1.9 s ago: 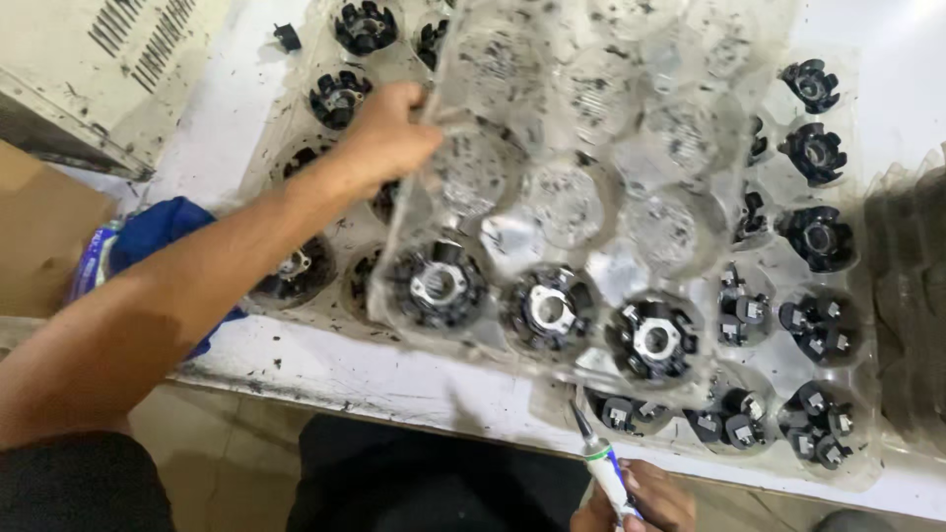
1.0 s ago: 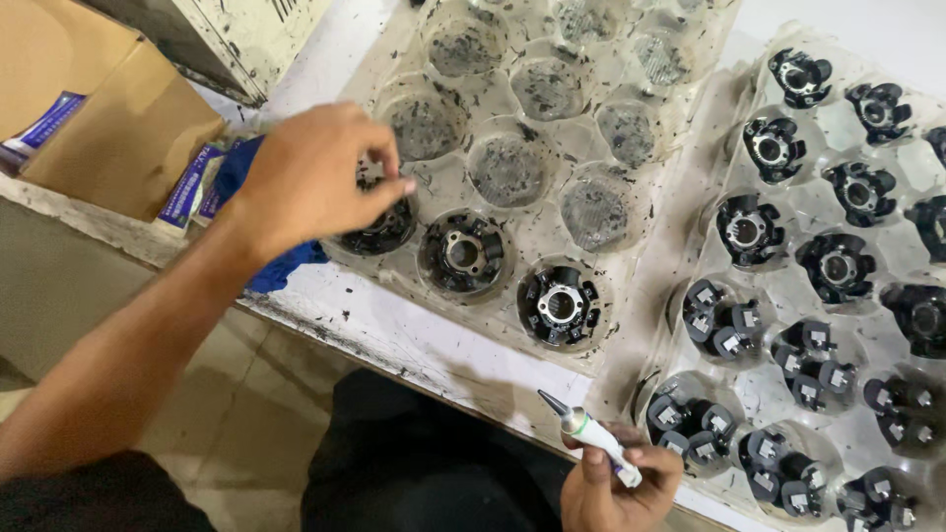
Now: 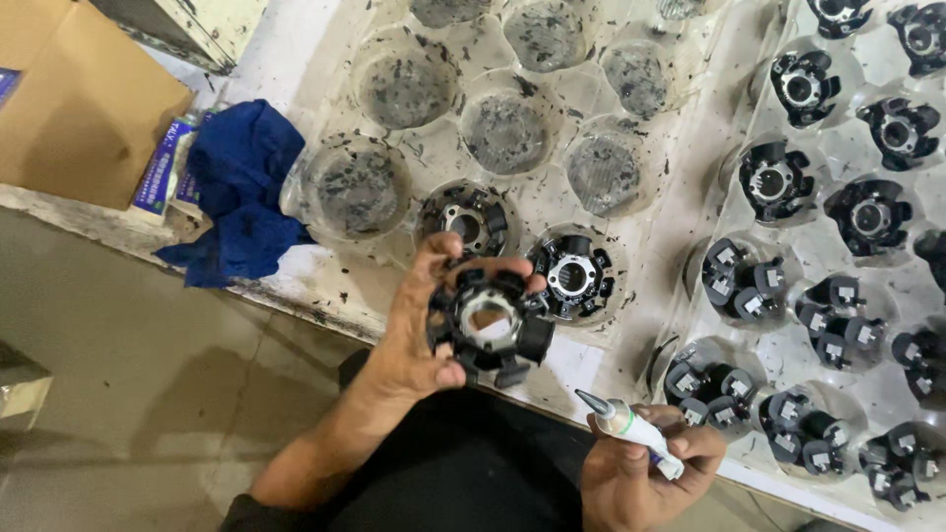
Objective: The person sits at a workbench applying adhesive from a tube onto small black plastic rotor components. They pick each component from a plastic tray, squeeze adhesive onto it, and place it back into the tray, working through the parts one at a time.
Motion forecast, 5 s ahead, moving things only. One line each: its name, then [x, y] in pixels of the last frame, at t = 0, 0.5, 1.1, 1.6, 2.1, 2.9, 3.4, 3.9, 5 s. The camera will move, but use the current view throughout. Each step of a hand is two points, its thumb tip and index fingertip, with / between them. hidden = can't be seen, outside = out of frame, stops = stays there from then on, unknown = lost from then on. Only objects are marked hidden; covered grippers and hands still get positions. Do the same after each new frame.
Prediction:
adhesive tube with nozzle: [633, 429] [588, 433] [573, 438] [578, 435] [580, 433] [596, 440] [599, 449] [592, 463] [612, 449]
black rotor with metal hub: [489, 321] [500, 344] [507, 352] [513, 331] [509, 321] [510, 339] [508, 344] [510, 356] [374, 201]
left hand: [462, 362]/[480, 257] [499, 372]/[525, 321] [525, 368]/[543, 327] [523, 340]/[544, 307] [518, 332]/[540, 304] [469, 314]/[515, 289] [467, 317]/[513, 293] [466, 318]/[520, 305] [369, 164]/[395, 142]
right hand: [635, 442]/[670, 445] [586, 448]/[637, 466] [570, 457]/[592, 471] [572, 450]/[602, 466] [571, 451]/[605, 466] [575, 453]/[636, 474] [565, 476]/[636, 491] [571, 495]/[628, 503] [607, 459]/[663, 483]

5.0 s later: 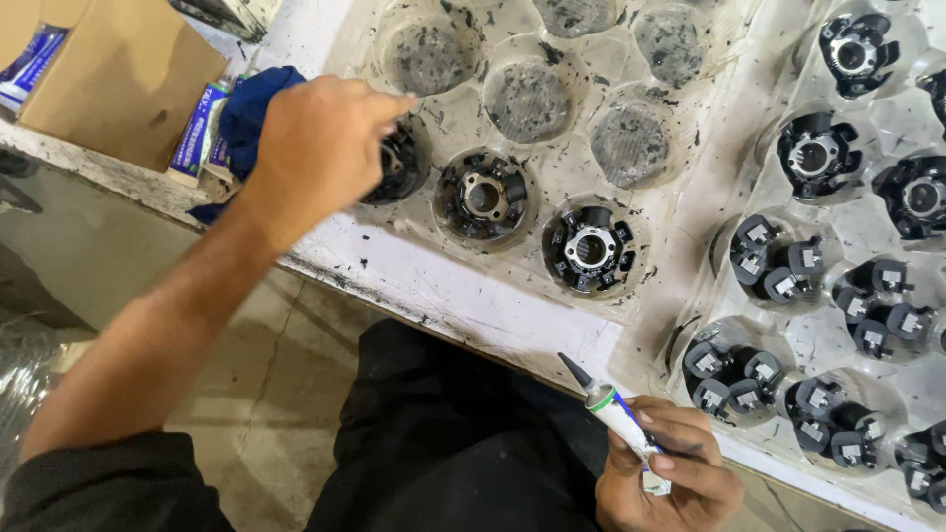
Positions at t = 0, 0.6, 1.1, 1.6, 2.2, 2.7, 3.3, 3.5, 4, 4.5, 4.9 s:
adhesive tube with nozzle: [621, 420] [640, 428] [652, 409] [616, 370] [590, 395] [590, 395] [592, 396] [606, 409] stops
black rotor with metal hub: [390, 163] [369, 157] stops
black rotor with metal hub: [482, 197] [480, 209] [506, 313] [527, 274] [509, 310] [516, 306] [514, 291] [504, 301] [512, 310] [518, 308] [520, 311]
left hand: [388, 127]/[414, 106] [502, 259]/[481, 205] [503, 382]/[501, 320] [484, 293]/[545, 218] [524, 324]/[546, 279] [530, 315]/[556, 281] [513, 298]/[543, 274] [462, 286]/[507, 252] [465, 279]/[515, 253] [474, 277]/[522, 256] [475, 273]/[530, 259]
right hand: [615, 429]/[671, 455] [648, 438]/[686, 450] [652, 420]/[694, 426] [609, 376]/[647, 386] [590, 399]/[633, 430] [585, 413]/[613, 428] [590, 413]/[612, 431] [591, 412]/[641, 441] [600, 409]/[642, 437] [591, 412]/[655, 448] [605, 405]/[653, 445]

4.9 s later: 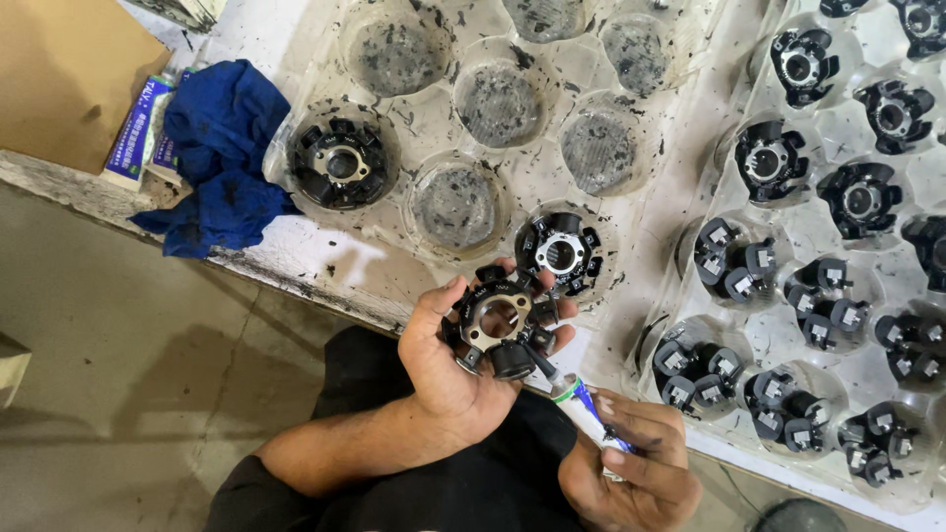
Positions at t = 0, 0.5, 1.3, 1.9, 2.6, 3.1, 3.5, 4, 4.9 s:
adhesive tube with nozzle: [582, 412] [600, 416] [693, 384] [634, 414] [580, 414] [582, 410] [590, 414] [609, 418] [597, 430]
black rotor with metal hub: [500, 319] [475, 216] [452, 201] stops
black rotor with metal hub: [560, 254] [560, 254] [579, 309] [582, 349] [514, 336] [518, 318] [520, 316] [515, 311] [518, 326]
left hand: [453, 281]/[508, 266] [465, 187]/[482, 169] [576, 367]/[561, 317] [549, 372]/[569, 267] [521, 362]/[548, 304] [522, 333]/[554, 294] [527, 333]/[556, 292] [461, 282]/[514, 251] [472, 290]/[528, 274]
right hand: [583, 409]/[632, 447] [585, 404]/[643, 446] [689, 397]/[725, 406] [641, 429]/[685, 440] [581, 427]/[619, 454] [580, 423]/[620, 452] [595, 425]/[630, 453] [603, 416]/[649, 456] [598, 427]/[640, 468]

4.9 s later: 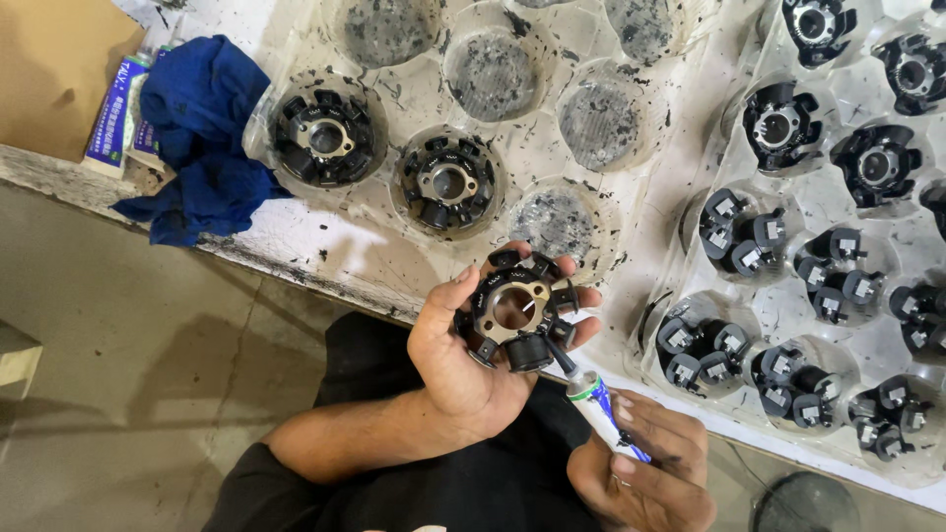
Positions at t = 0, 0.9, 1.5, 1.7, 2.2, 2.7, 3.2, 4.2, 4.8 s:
adhesive tube with nozzle: [599, 411] [669, 387] [460, 385] [465, 373] [395, 270] [397, 297] [402, 308] [393, 330] [409, 336]
black rotor with metal hub: [514, 307] [551, 228] stops
blue cloth rag: [204, 140] [204, 140] [204, 150] [209, 143] [321, 238] [340, 263] [343, 273] [363, 275] [370, 277]
left hand: [465, 272]/[523, 253] [494, 213]/[545, 181] [140, 106]/[174, 80] [154, 109]/[176, 88] [321, 259]/[303, 211] [345, 285]/[339, 271] [339, 305]/[335, 291] [361, 296]/[364, 289] [379, 300]/[384, 291]
right hand: [599, 408]/[642, 449] [659, 379]/[689, 408] [464, 396]/[510, 399] [468, 384]/[511, 379] [396, 279]/[427, 263] [393, 306]/[404, 279] [431, 325]/[428, 304] [400, 351]/[401, 349] [410, 358]/[403, 358]

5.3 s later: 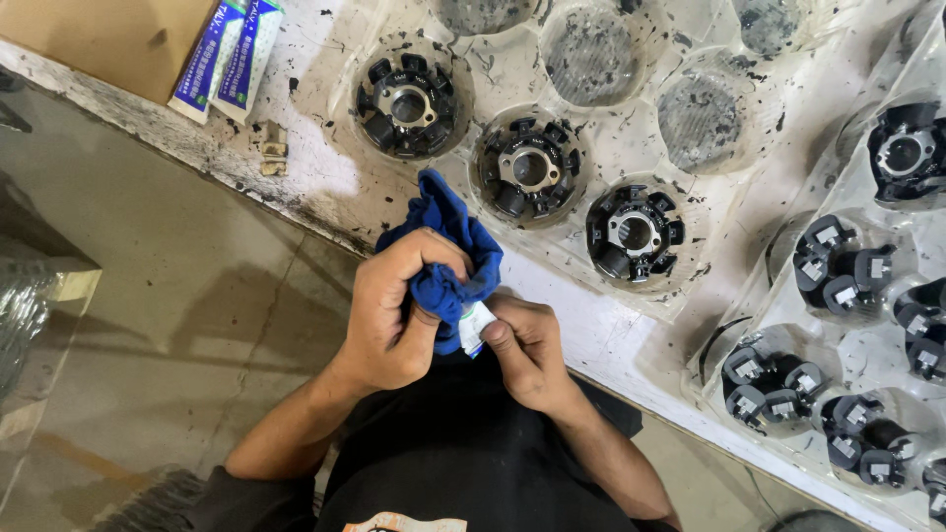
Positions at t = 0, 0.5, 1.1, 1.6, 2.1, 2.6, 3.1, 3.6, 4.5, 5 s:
adhesive tube with nozzle: [473, 324] [489, 318] [477, 326] [483, 340] [482, 339] [497, 349] [524, 310] [498, 318] [489, 312] [497, 314]
blue cloth rag: [446, 257] [456, 255] [457, 252] [456, 260] [444, 258] [454, 269] [455, 250] [444, 250] [306, 132] [283, 114]
left hand: [458, 284]/[457, 277] [469, 286]/[473, 278] [461, 286]/[463, 277] [455, 303]/[456, 287] [428, 296]/[438, 277] [456, 316]/[462, 312] [464, 298]/[470, 287] [427, 296]/[439, 289] [234, 153]/[187, 92] [311, 174]/[195, 71]
right hand: [486, 319]/[486, 339] [476, 341]/[474, 332] [486, 333]/[470, 333] [492, 368]/[472, 357] [499, 393]/[491, 349] [505, 371]/[509, 367] [523, 319]/[536, 291] [500, 330]/[500, 299] [497, 330]/[487, 302] [507, 335]/[502, 300]

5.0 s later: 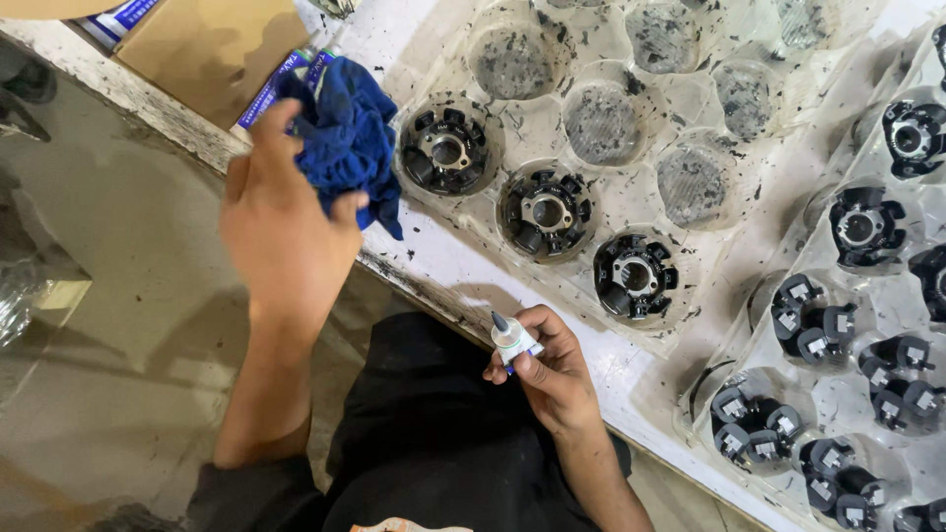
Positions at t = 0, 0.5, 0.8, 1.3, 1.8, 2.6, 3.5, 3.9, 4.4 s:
adhesive tube with nozzle: [511, 340] [522, 344] [524, 341] [454, 279] [449, 142] [389, 4] [293, 41] outside outside
left hand: [364, 199]/[293, 106] [431, 332]/[465, 266] [502, 378]/[513, 302] [478, 294]/[487, 260] [481, 177]/[469, 99] [430, 28]/outside [334, 63]/[354, 41] outside outside
right hand: [521, 358]/[516, 328] [527, 365]/[523, 334] [523, 363]/[528, 331] [557, 345]/[589, 298] outside outside outside outside outside

